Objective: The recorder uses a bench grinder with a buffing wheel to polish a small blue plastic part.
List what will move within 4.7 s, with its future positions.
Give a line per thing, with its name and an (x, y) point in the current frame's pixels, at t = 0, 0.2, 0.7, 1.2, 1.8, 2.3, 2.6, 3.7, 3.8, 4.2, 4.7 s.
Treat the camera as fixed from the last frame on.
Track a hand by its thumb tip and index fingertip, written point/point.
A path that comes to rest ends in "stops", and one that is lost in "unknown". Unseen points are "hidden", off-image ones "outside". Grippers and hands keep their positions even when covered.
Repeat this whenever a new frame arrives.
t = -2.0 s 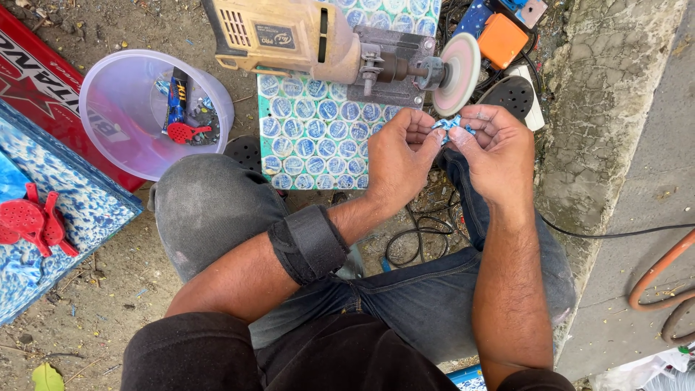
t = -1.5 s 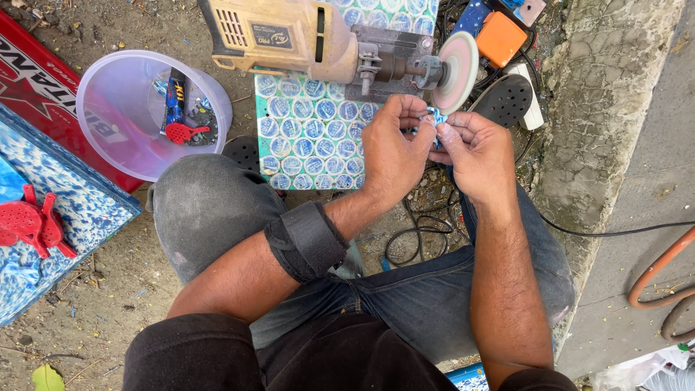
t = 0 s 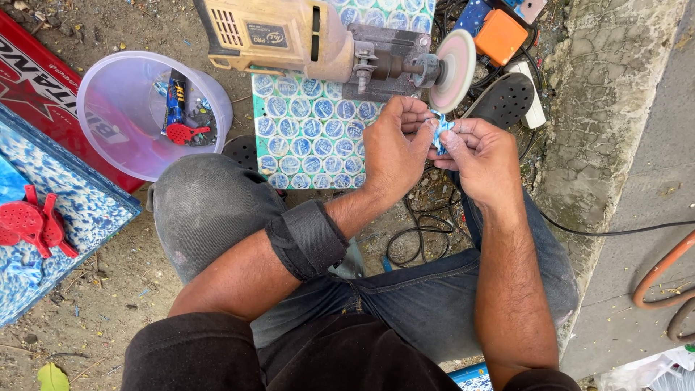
small blue-and-white marbled plastic part: (441, 130) (445, 132) (446, 125) (449, 130) (446, 123) (447, 120) (446, 121) (460, 132) (457, 132) (455, 129) (454, 122)
left hand: (433, 122)/(423, 110) (437, 124)/(425, 114) (437, 134)/(435, 123) (438, 143)/(442, 122) (433, 140)/(434, 119) (437, 142)/(439, 117) (434, 141)/(439, 118) (445, 135)/(449, 131) (442, 132)/(449, 128) (443, 137)/(444, 124) (438, 133)/(446, 126)
right hand: (444, 133)/(442, 128) (447, 136)/(449, 133) (449, 136)/(457, 132) (451, 141)/(462, 136) (445, 129)/(452, 120) (448, 129)/(456, 123) (446, 124)/(450, 114) (458, 148)/(468, 142) (455, 150)/(469, 140) (460, 148)/(465, 132) (455, 139)/(462, 124)

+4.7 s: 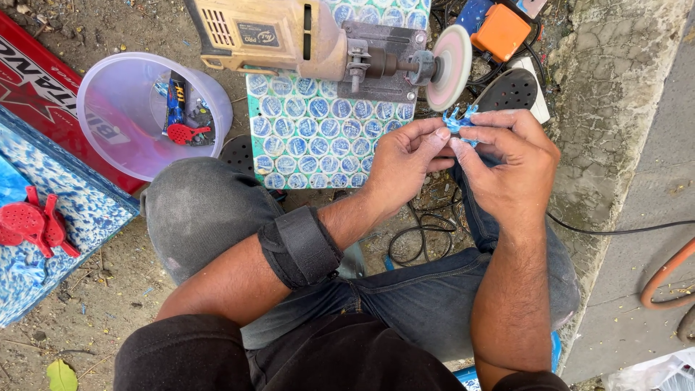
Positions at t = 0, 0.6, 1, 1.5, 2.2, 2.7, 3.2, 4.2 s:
small blue-and-white marbled plastic part: (457, 123) (452, 116) (450, 118) (438, 115) (443, 115) (440, 121) (449, 130) (445, 121)
left hand: (442, 133)/(450, 126) (438, 129)/(448, 118) (434, 129)/(445, 117) (429, 129)/(441, 118) (435, 132)/(446, 114) (427, 140)/(439, 134) (424, 134)/(437, 124) (433, 137)/(439, 123)
right hand: (458, 140)/(464, 125) (452, 125)/(460, 111) (445, 121)/(455, 110) (435, 120)/(449, 111) (439, 117)/(450, 111) (439, 133)/(449, 127) (453, 147)/(462, 144) (442, 137)/(451, 132)

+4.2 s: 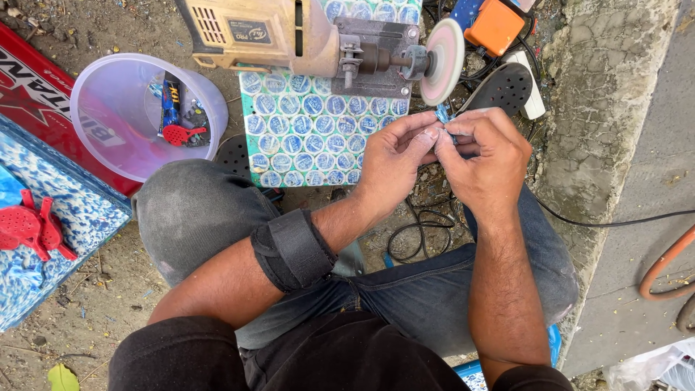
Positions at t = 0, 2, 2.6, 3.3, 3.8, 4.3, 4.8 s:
small blue-and-white marbled plastic part: (442, 115) (275, 92) (415, 124) (431, 124) (424, 98) (426, 102) (442, 123)
right hand: (440, 131)/(448, 126) (304, 103)/(306, 89) (436, 136)/(447, 87) (437, 130)/(446, 92) (433, 102)/(444, 74) (437, 110)/(447, 77) (451, 128)/(456, 100)

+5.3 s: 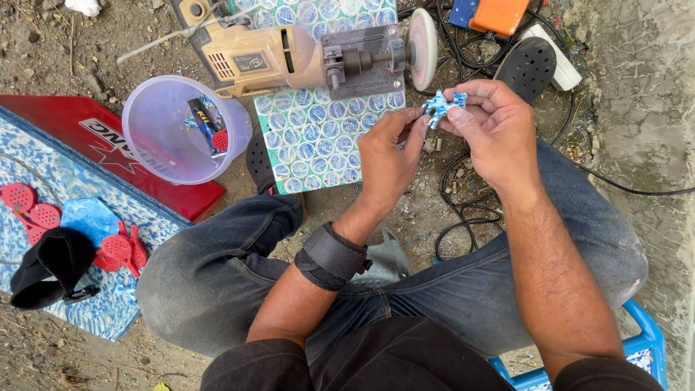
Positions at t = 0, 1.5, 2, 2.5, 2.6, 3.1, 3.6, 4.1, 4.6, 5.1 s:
small blue-and-white marbled plastic part: (442, 106) (438, 98) (429, 101) (439, 92) (441, 89) (445, 85) (430, 95) (424, 101) (428, 100) (421, 105)
left hand: (424, 120)/(418, 110) (430, 120)/(413, 119) (419, 120)/(403, 121) (422, 119)/(410, 115) (422, 121)/(411, 114) (422, 126)/(410, 112) (411, 125)/(402, 120) (415, 116)/(409, 114) (422, 118)/(425, 112) (420, 118)/(423, 115)
right hand: (452, 111)/(456, 90) (446, 96)/(452, 79) (440, 99)/(445, 82) (445, 92)/(450, 74) (447, 90)/(453, 72) (450, 86)/(457, 72) (442, 92)/(447, 77) (437, 97)/(441, 80) (442, 96)/(444, 85) (433, 106)/(435, 89)

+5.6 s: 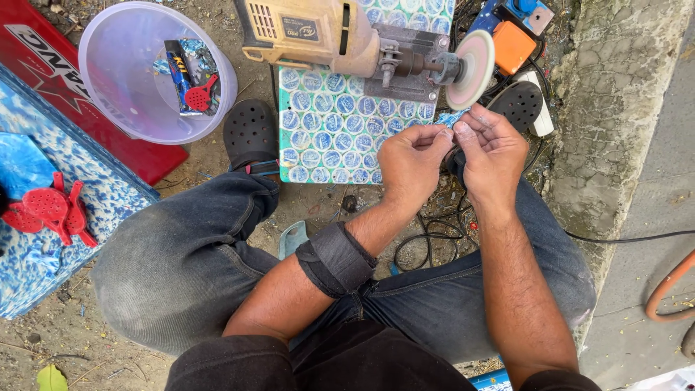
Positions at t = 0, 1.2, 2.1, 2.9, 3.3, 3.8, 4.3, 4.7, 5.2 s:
small blue-and-white marbled plastic part: (451, 117) (451, 118) (452, 120) (465, 113) (465, 122) (461, 113) (463, 116) stops
left hand: (447, 133)/(446, 131) (448, 133)/(445, 130) (444, 136)/(439, 133) (449, 127)/(445, 123) (456, 144)/(452, 137) (446, 128)/(444, 121) (451, 131)/(448, 124) stops
right hand: (459, 126)/(469, 108) (461, 130)/(474, 107) (463, 133)/(471, 112) (468, 130)/(479, 104) (484, 129)/(490, 108) (467, 116)/(472, 98) (473, 120)/(476, 105) (472, 120)/(476, 106) (475, 123)/(481, 108)

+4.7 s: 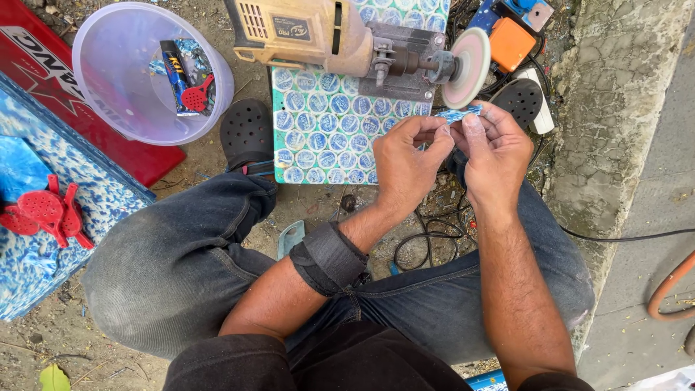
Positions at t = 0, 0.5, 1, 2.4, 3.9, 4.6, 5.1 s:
left hand: (445, 130)/(441, 122) (446, 134)/(443, 127) (456, 144)/(452, 136) (450, 130)/(447, 119) (444, 142)/(439, 138) (444, 128)/(446, 125) (439, 119)/(443, 119)
right hand: (468, 119)/(472, 105) (472, 122)/(478, 106) (476, 128)/(489, 111) (490, 109)/(481, 103) (481, 121)/(474, 108) (481, 131)/(486, 108) (458, 123)/(466, 100)

